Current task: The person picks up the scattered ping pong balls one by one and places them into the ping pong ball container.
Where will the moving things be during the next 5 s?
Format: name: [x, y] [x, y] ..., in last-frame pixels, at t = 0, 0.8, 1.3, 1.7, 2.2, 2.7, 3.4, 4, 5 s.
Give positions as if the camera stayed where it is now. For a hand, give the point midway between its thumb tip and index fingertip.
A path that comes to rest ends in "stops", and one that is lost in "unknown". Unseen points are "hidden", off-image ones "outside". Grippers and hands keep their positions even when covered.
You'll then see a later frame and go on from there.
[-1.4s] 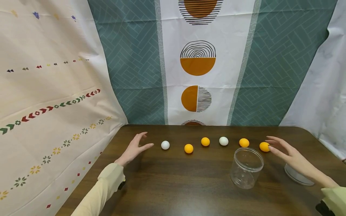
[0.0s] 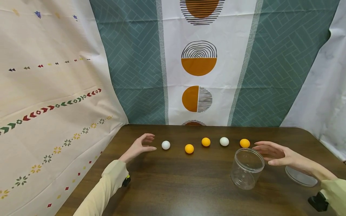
clear plastic jar: [248, 169] [248, 169] [248, 169] [248, 169] [248, 169] [246, 169] [242, 168] [237, 168] [231, 168]
left hand: [153, 142] [158, 142] [159, 142] [161, 143] [161, 142] [163, 142] [164, 144] stops
right hand: [262, 152] [260, 154] [258, 156] [255, 157] [253, 157] [251, 158] [246, 157] [240, 157] [234, 158]

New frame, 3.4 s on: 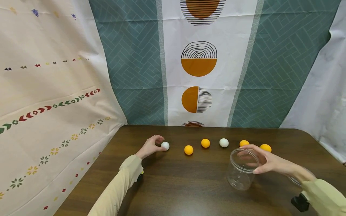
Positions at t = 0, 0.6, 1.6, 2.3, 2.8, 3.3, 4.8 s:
clear plastic jar: [242, 170] [237, 169] [231, 169] [226, 170] [224, 170] stops
left hand: [163, 145] [164, 145] [165, 146] [165, 147] [164, 146] [164, 145] [168, 140]
right hand: [247, 158] [240, 158] [234, 159] [230, 160] [227, 160] stops

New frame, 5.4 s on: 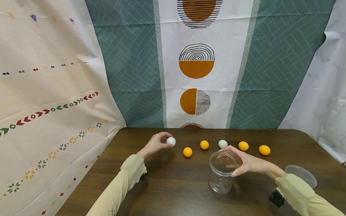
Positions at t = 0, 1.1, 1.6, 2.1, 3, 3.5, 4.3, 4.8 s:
white ping pong ball: [171, 142] [180, 141] [183, 141] [187, 142] [190, 143] [195, 145] [205, 150] [209, 150]
left hand: [171, 142] [179, 142] [181, 142] [186, 142] [190, 143] [195, 146] [204, 150] [208, 152]

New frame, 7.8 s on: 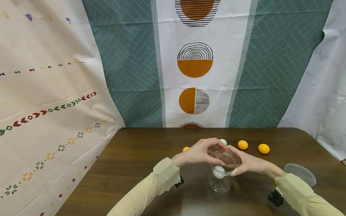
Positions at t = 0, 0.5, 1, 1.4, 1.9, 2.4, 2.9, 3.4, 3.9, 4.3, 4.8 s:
left hand: [223, 158] [222, 155] [215, 147] [209, 142] [201, 140] [197, 140] [193, 141] [193, 143] [192, 145] [190, 146] [188, 147]

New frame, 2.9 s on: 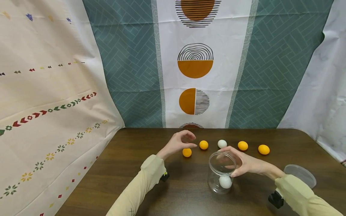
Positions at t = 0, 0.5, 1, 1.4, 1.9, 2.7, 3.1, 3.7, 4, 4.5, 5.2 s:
left hand: [193, 142] [193, 143] [192, 146] [190, 147] [188, 148] [187, 149] [187, 150] stops

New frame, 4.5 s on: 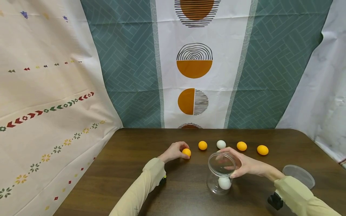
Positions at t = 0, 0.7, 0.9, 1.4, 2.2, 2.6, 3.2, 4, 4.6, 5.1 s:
orange ping pong ball: [186, 153] [186, 152] [186, 152] [186, 150] [189, 148] [191, 148] [196, 147] [204, 148] [212, 150] [215, 153]
left hand: [188, 154] [188, 152] [188, 152] [187, 150] [190, 149] [192, 148] [198, 148] [206, 149] [214, 151] [217, 153]

